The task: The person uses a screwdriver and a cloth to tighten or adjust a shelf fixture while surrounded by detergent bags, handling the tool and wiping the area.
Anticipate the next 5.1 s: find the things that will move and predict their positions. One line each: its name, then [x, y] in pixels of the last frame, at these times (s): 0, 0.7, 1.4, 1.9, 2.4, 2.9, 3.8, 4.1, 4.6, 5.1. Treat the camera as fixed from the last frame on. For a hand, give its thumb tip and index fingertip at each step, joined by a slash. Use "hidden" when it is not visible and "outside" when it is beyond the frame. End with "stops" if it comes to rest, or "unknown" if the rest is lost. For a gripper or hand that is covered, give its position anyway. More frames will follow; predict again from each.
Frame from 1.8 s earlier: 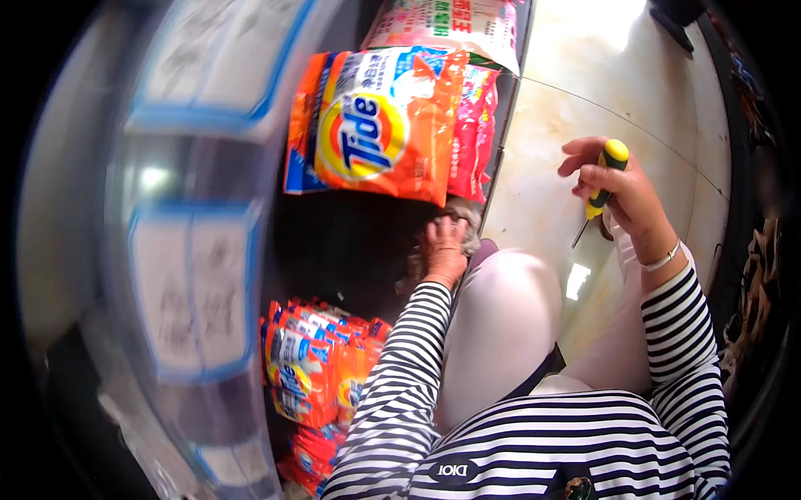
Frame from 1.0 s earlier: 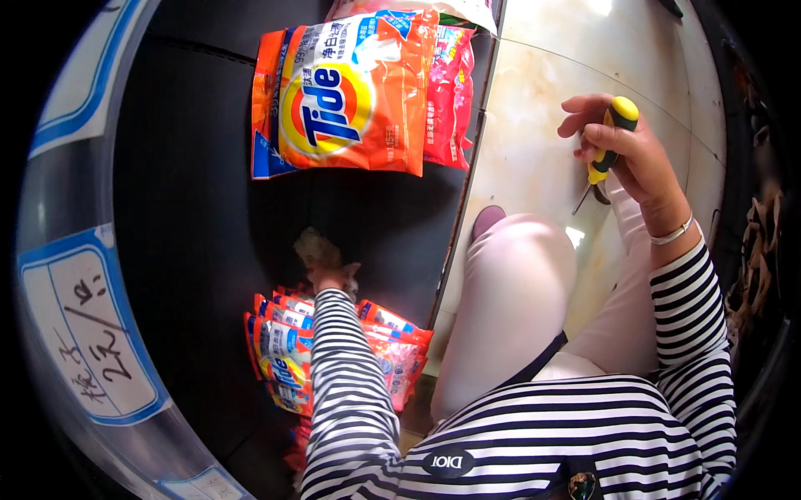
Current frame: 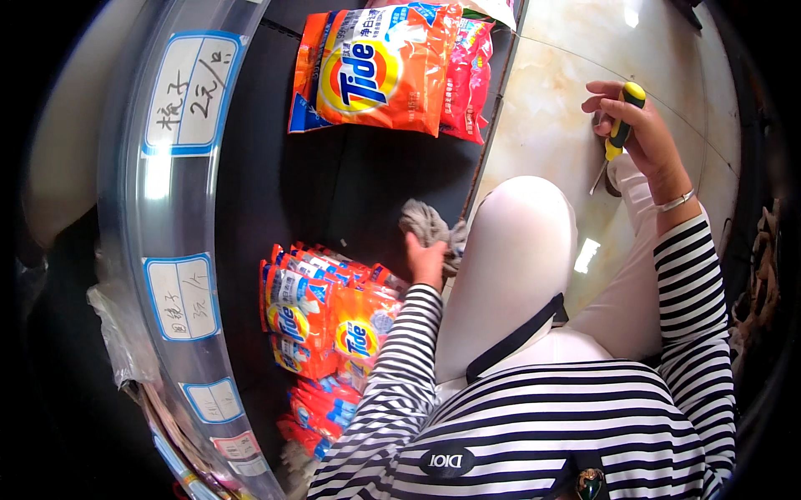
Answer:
gray cleaning cloth: [432, 230] [444, 215] [460, 176] [428, 226] [462, 174] [497, 137] [658, 76] [663, 119] [622, 102] [600, 109]
yellow and dark green screwdriver: [615, 145] [631, 147] [619, 138] [624, 142] [610, 130] [620, 132] [629, 130] [634, 134] [647, 149] [648, 135]
left hand: [442, 242]/[419, 230] [461, 232]/[423, 227] [459, 199]/[427, 183] [400, 217]/[373, 216] [458, 200]/[451, 171] [492, 184]/[484, 153] [541, 30]/[554, 24] [531, 47]/[557, 51] [506, 39]/[535, 44] [437, 70]/[433, 56]
right hand: [605, 100]/[590, 87] [626, 113]/[610, 99] [607, 101]/[595, 91] [610, 112]/[598, 101] [588, 115]/[577, 100] [597, 121]/[586, 104] [614, 97]/[607, 66] [632, 93]/[629, 92] [629, 109]/[623, 91] [655, 82]/[654, 82]

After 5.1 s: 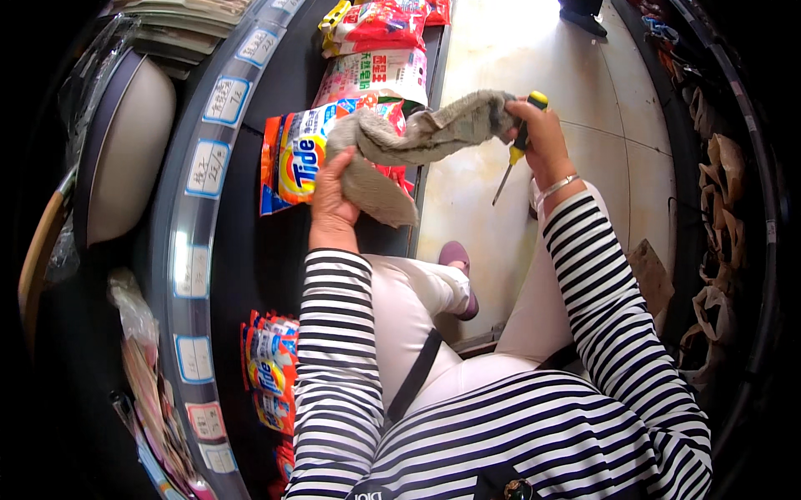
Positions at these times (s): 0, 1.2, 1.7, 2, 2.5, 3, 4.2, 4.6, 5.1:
gray cleaning cloth: [407, 140] [373, 237] [348, 246] [358, 251] stops
yellow and dark green screwdriver: [518, 147] [409, 188] [409, 190] [425, 195] [445, 165] [342, 249] hidden hidden [384, 303]
left hand: [348, 150]/[350, 141] [381, 213]/[376, 176] [300, 235]/[295, 220] [325, 242]/[303, 219] [406, 203]/[415, 212] [331, 249]/[352, 238] [393, 356]/[394, 356] [383, 333]/[385, 333] [379, 314]/[381, 306]
right hand: [510, 103]/[511, 104] [383, 193]/[380, 185] [398, 208]/[398, 196] [402, 208]/[408, 196] [446, 167]/[450, 155] [384, 274]/[356, 273] [505, 206]/[493, 194] [496, 206]/[484, 194] [492, 212]/[482, 201]

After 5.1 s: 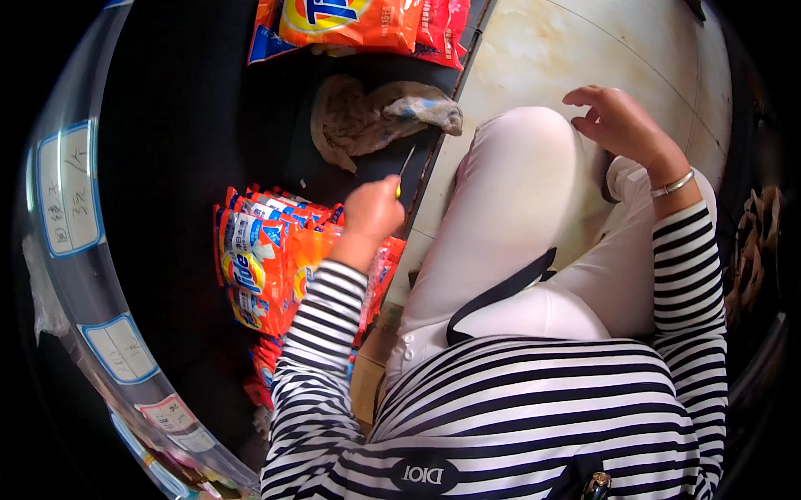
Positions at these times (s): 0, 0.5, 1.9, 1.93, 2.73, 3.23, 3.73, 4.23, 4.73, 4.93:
yellow and dark green screwdriver: [399, 187] [391, 253] hidden hidden [398, 213] [396, 259] [401, 257] hidden hidden hidden
left hand: [392, 201]/[395, 191] [384, 261]/[388, 249] [388, 240]/[388, 229] [389, 238]/[389, 227] [397, 223]/[399, 203] [393, 269]/[394, 254] [402, 266]/[400, 250] [398, 243]/[400, 238] [404, 181]/[407, 173] [387, 218]/[392, 213]
right hand: [581, 122]/[569, 103] [596, 139]/[586, 119] [598, 143]/[589, 123] [598, 143]/[589, 123] [602, 146]/[592, 127] [600, 150]/[591, 132] [596, 150]/[588, 132] [589, 151]/[581, 133] [596, 149]/[587, 131] [600, 152]/[591, 133]

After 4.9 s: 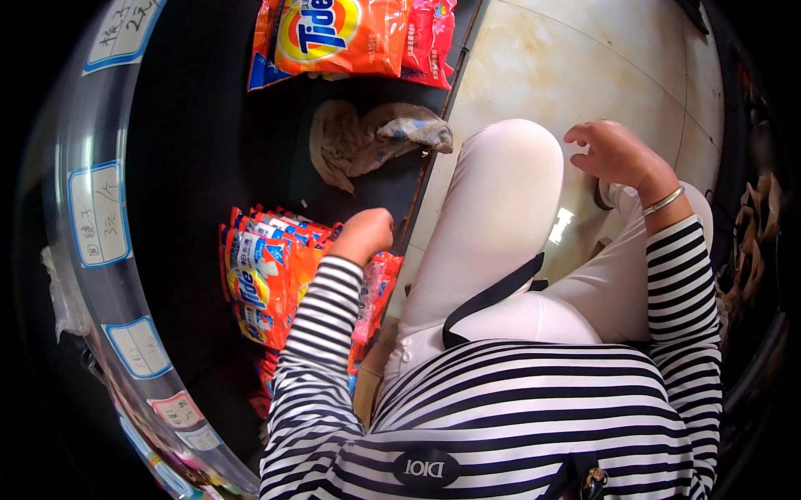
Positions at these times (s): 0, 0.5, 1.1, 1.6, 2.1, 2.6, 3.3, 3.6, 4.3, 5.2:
yellow and dark green screwdriver: hidden [383, 257] hidden hidden [401, 229] [410, 215] [420, 181] [429, 153] [449, 90] [443, 110]
left hand: [382, 239]/[387, 234] [379, 261]/[384, 253] [388, 241]/[388, 232] [412, 164]/[413, 160] [403, 236]/[403, 217] [409, 224]/[410, 207] [419, 195]/[419, 176] [435, 136]/[435, 127] [447, 108]/[446, 98] [440, 121]/[440, 107]
right hand: [582, 160]/[572, 142] [580, 160]/[571, 144] [577, 159]/[569, 143] [575, 157]/[566, 139] [580, 160]/[571, 144] [577, 162]/[568, 146] [576, 166]/[564, 151] [568, 167]/[556, 150] [559, 155]/[559, 159] [562, 165]/[559, 162]

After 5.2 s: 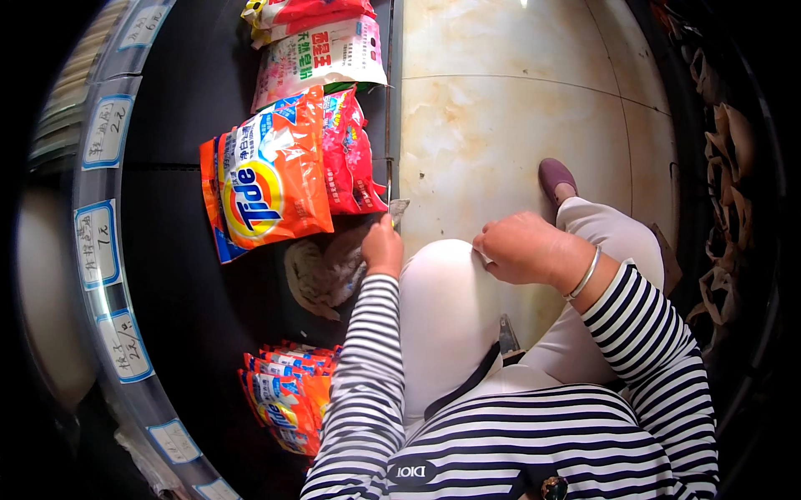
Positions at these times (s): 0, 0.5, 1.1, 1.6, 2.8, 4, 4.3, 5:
gray cleaning cloth: [333, 264] [333, 264] [333, 264] [323, 274] [326, 283] stops
yellow and dark green screwdriver: [392, 220] [391, 240] [389, 220] [348, 276] [397, 346] [394, 258] [393, 241] [388, 264]
left hand: [393, 232]/[389, 218] [396, 250]/[388, 231] [387, 233]/[380, 211] [351, 283]/[347, 274] [400, 353]/[393, 342] [395, 261]/[395, 254] [394, 242]/[394, 236] [390, 265]/[390, 260]
right hand: [497, 261]/[496, 255] [496, 260]/[496, 255] [494, 261]/[491, 253] [500, 261]/[490, 247] [511, 245]/[500, 231] [506, 255]/[492, 239] stops

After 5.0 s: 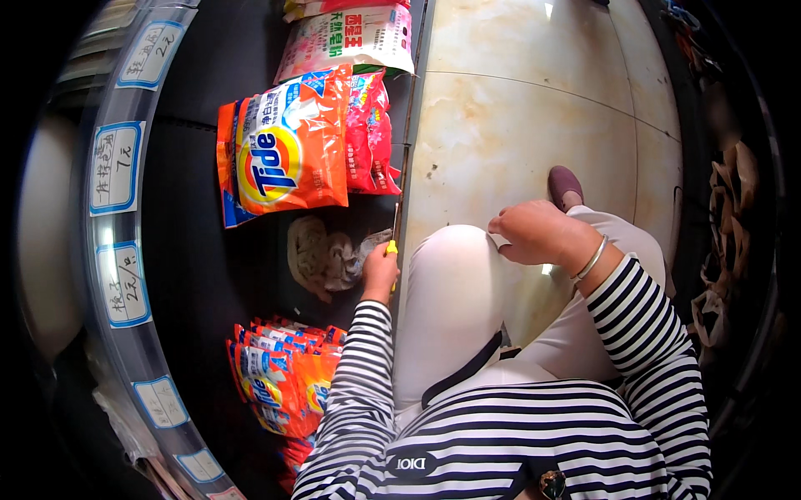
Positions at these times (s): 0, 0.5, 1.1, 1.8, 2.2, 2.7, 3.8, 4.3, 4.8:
yellow and dark green screwdriver: [392, 249] [396, 240] [391, 236] [403, 204] [405, 195] [442, 165] [495, 152] [494, 158] [489, 166]
left hand: [394, 250]/[394, 245] [397, 240]/[395, 236] [392, 238]/[388, 228] [404, 205]/[406, 208] [403, 191]/[408, 194] [442, 171]/[445, 157] [352, 242]/[346, 240] [360, 280]/[355, 274] [297, 266]/[294, 251]
right hand: [512, 249]/[500, 235] [509, 251]/[499, 237] [506, 250]/[496, 238] [505, 248]/[500, 241] [505, 247]/[501, 243] [482, 207]/[484, 182] [474, 163]/[475, 168] [475, 171]/[477, 174] [474, 183]/[479, 181]

